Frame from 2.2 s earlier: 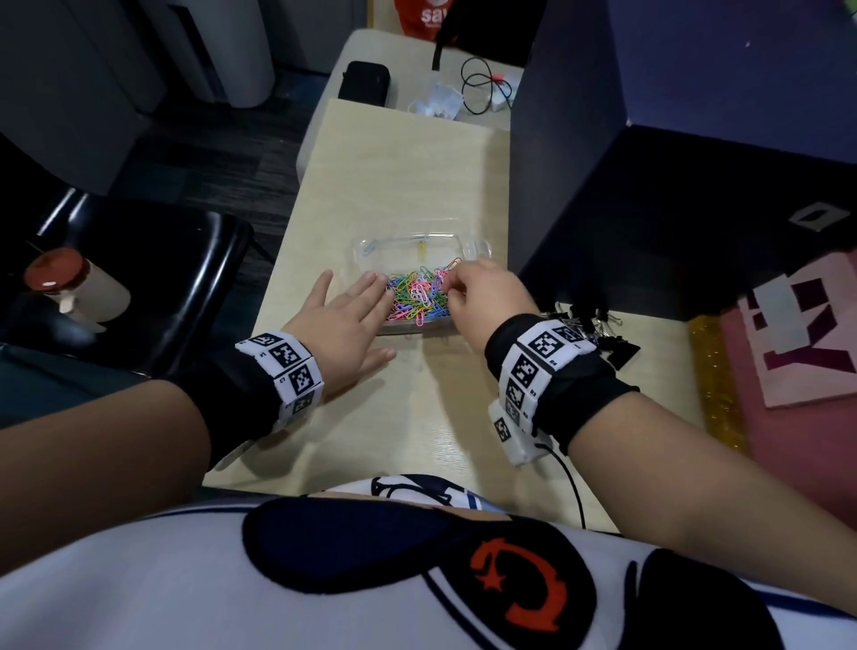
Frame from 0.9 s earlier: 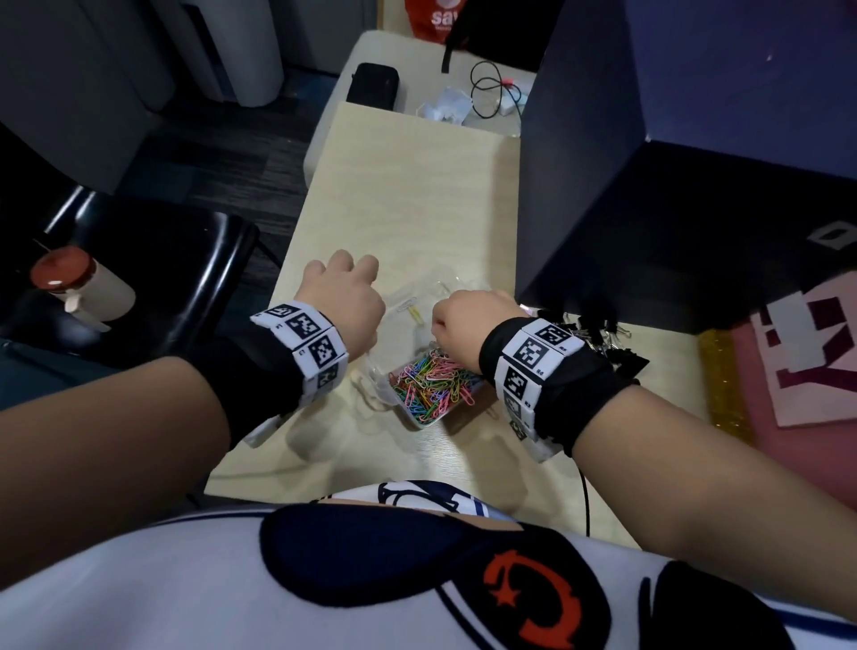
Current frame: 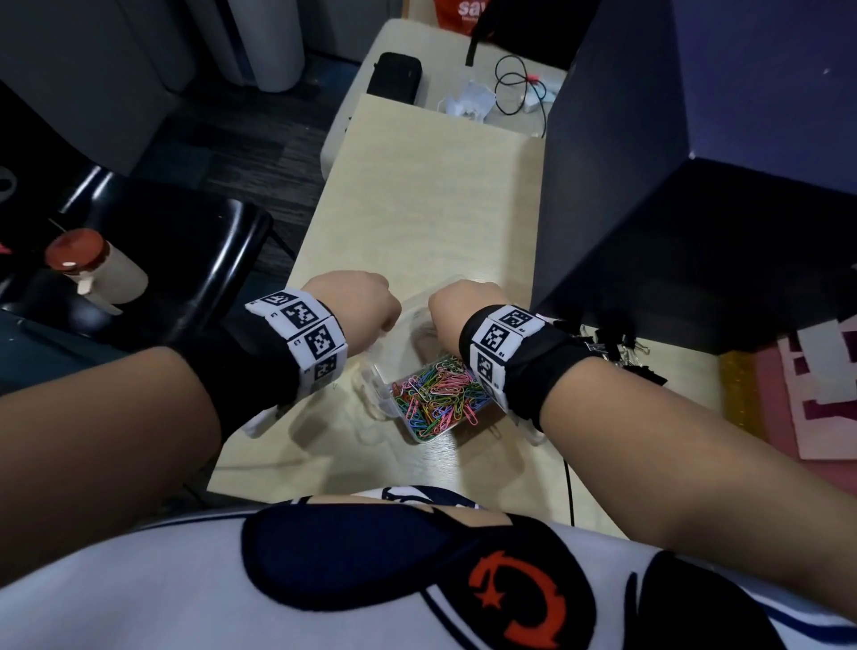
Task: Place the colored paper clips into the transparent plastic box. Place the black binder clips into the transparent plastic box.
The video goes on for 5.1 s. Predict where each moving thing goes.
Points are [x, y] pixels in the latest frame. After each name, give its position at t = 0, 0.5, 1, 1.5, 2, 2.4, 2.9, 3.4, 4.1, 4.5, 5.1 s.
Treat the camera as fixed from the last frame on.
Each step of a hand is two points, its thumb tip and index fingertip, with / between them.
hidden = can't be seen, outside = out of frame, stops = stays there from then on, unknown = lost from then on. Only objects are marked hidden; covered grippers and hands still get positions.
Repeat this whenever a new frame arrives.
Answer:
transparent plastic box: [426, 371] [428, 373] [433, 368] [428, 373] [427, 379] [439, 374] [436, 371] [435, 373] [437, 370] [431, 366] [421, 312]
bunch of black binder clips: [616, 348] [616, 348] [616, 348] [616, 348] [616, 348] [616, 348] [616, 348] [616, 348] [616, 348] [616, 348] [588, 354]
left hand: [371, 327]/[383, 327] [370, 331]/[372, 325] [362, 325]/[369, 321] [377, 328]/[380, 324] [398, 344]/[392, 346] [438, 371]/[434, 359] [427, 370]/[428, 338] [429, 366]/[429, 341] [448, 352]/[440, 348] [398, 295]/[423, 280] [348, 295]/[353, 300]
right hand: [456, 316]/[447, 326] [453, 331]/[455, 335] [481, 337]/[486, 336] [436, 329]/[445, 335] [426, 337]/[439, 335] [480, 358]/[474, 361] [486, 358]/[455, 348] [486, 360]/[448, 362] [474, 389]/[490, 376] [473, 384]/[477, 385] [528, 358]/[556, 320]

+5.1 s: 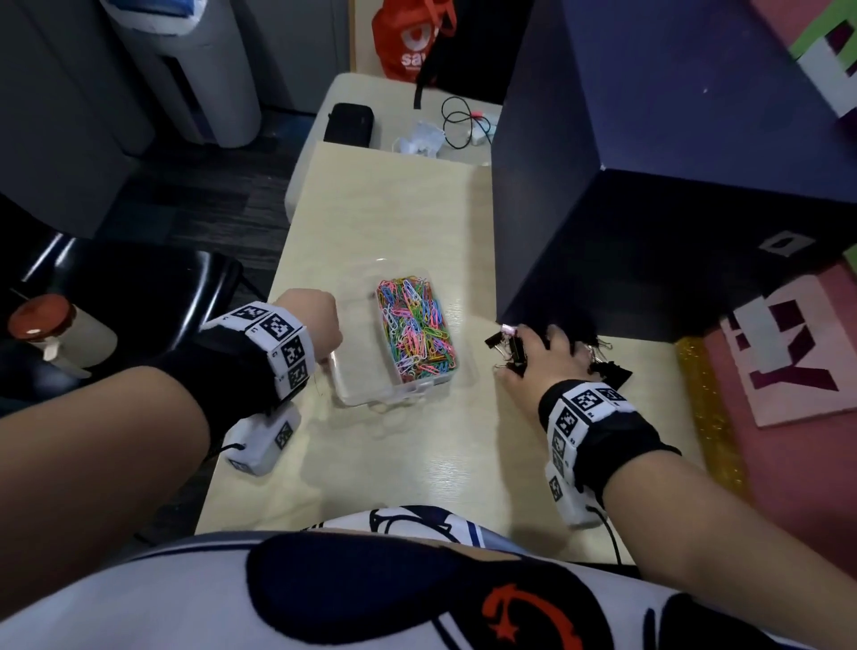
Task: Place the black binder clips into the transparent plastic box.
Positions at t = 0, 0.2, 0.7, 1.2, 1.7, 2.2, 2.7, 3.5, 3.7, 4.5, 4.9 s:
transparent plastic box: [394, 335] [400, 338] [410, 323] [418, 301] stops
bunch of black binder clips: [552, 354] [549, 355] [526, 379] [527, 390] [510, 395] [501, 400] [494, 391] [500, 398] [500, 398] [516, 395] [522, 402]
left hand: [321, 326]/[326, 331] [329, 352]/[330, 342] [400, 370]/[370, 364] [468, 385]/[491, 363] [435, 414]/[455, 393] [448, 397]/[461, 371] [428, 361]/[443, 346] [430, 356]/[437, 344] [411, 318]/[416, 303] [451, 413]/[468, 392] [431, 404]/[445, 402]
right hand: [500, 367]/[522, 328] [503, 371]/[521, 329] [494, 398]/[496, 357] [566, 365]/[591, 346] [507, 403]/[527, 361] [510, 405]/[526, 386] [501, 402]/[518, 371] [481, 339]/[489, 334] [462, 328]/[463, 298] [510, 392]/[501, 353] [516, 373]/[507, 359]

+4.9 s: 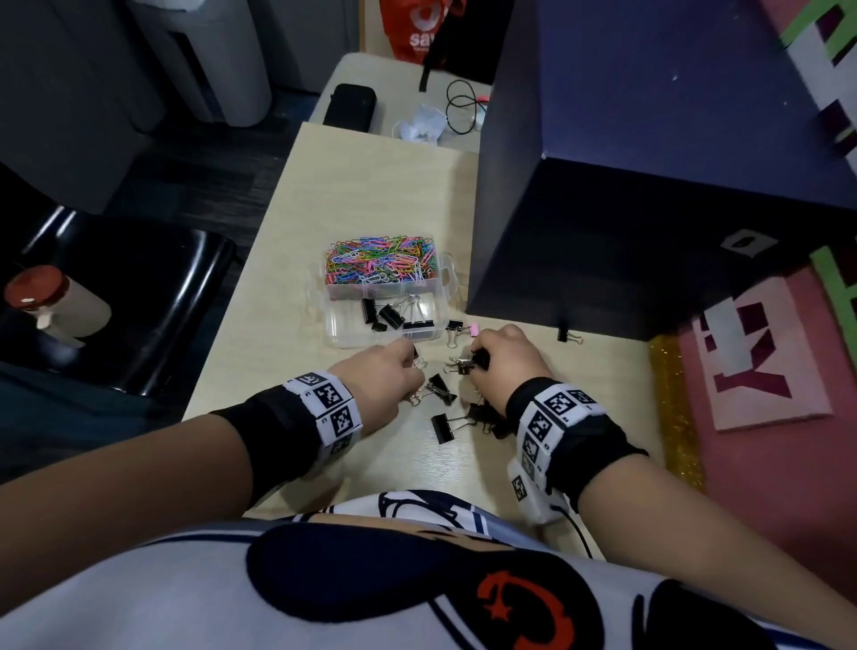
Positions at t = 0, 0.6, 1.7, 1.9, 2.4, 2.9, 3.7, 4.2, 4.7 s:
bunch of black binder clips: [466, 391] [438, 389] [438, 389] [438, 389] [446, 392] [446, 398] [463, 415] [446, 392] [447, 394]
small pink binder clip: [474, 330] hidden [458, 308] [443, 311] [405, 318] [405, 318] hidden hidden hidden
left hand: [389, 389]/[404, 388] [371, 387]/[388, 374] [374, 313]/[377, 297] [402, 363]/[425, 345] [384, 380]/[403, 367] [379, 326]/[381, 299] [427, 433]/[468, 405] [411, 392]/[430, 360] [383, 377]/[397, 363]
right hand: [476, 364]/[471, 349] [437, 309]/[447, 284] [454, 308]/[455, 301] [494, 323]/[511, 309] [447, 378]/[455, 335] [447, 379]/[446, 367] [481, 401]/[500, 362] [465, 400]/[467, 385] [465, 363]/[458, 354]

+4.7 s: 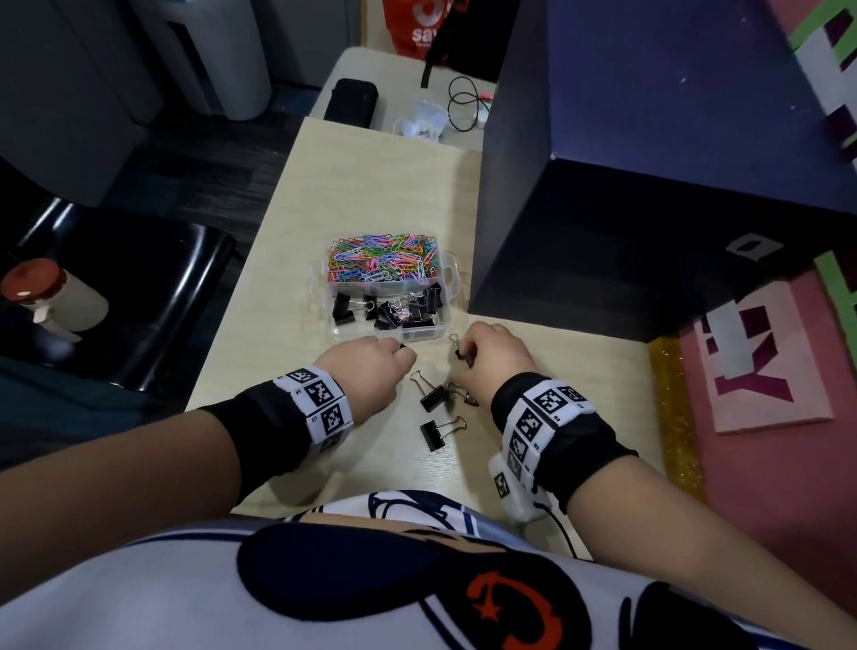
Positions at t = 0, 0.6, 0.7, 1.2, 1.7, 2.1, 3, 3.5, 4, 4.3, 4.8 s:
transparent plastic box: [386, 285] [386, 285] [386, 285] [386, 285] [386, 285] [386, 285] [386, 285] [386, 285] [387, 290] [396, 311] [402, 318]
bunch of black binder clips: [450, 394] [444, 395] [443, 395] [439, 396] [438, 397] [438, 397] [439, 382] [431, 406] [418, 379] [401, 332] [403, 340]
large black binder clip: [433, 436] [433, 436] [433, 436] [433, 436] [433, 436] [433, 436] [433, 436] [433, 436] [416, 380] hidden hidden
left hand: [385, 376]/[399, 362] [384, 360]/[405, 342] [370, 380]/[398, 354] [369, 376]/[389, 364] [371, 307]/[387, 283] [370, 382]/[402, 355] [377, 319]/[381, 316] [373, 334]/[376, 327] [343, 322]/[340, 270] [362, 348]/[355, 293] [366, 365]/[351, 295]
right hand: [467, 363]/[461, 353] [483, 397]/[461, 342] [477, 391]/[459, 349] [462, 389]/[452, 367] [457, 370]/[454, 346] [441, 356]/[460, 327] [431, 399]/[446, 375] [423, 411]/[435, 372] [402, 396]/[415, 368] [403, 330]/[416, 300] [378, 357]/[362, 344]

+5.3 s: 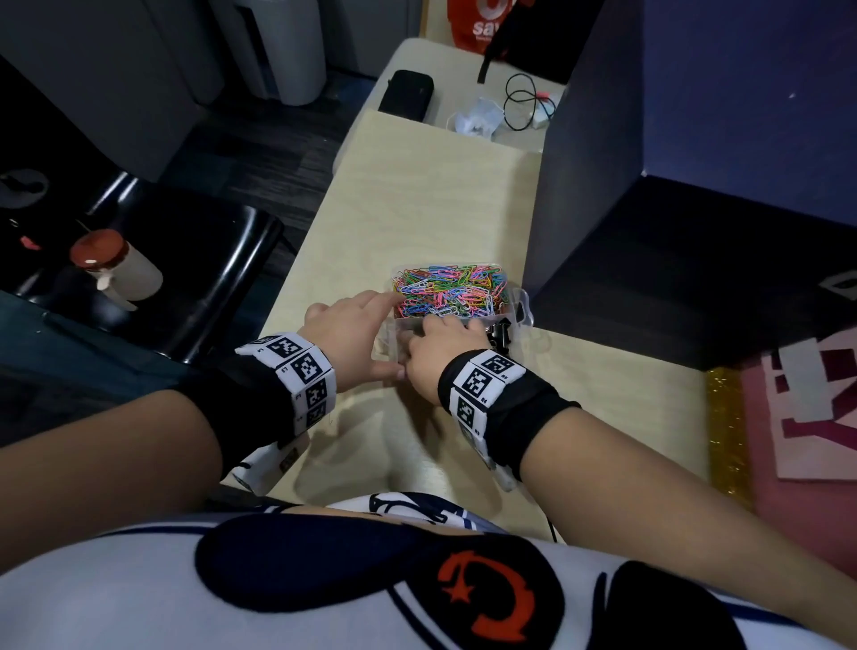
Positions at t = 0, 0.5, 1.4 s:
bunch of black binder clips: [462, 338] [435, 351] [454, 357]
left hand: [405, 370]/[400, 294] [410, 370]/[404, 309] [433, 325]/[414, 290]
right hand: [403, 363]/[407, 340] [452, 362]/[430, 338] [513, 353]/[542, 345]

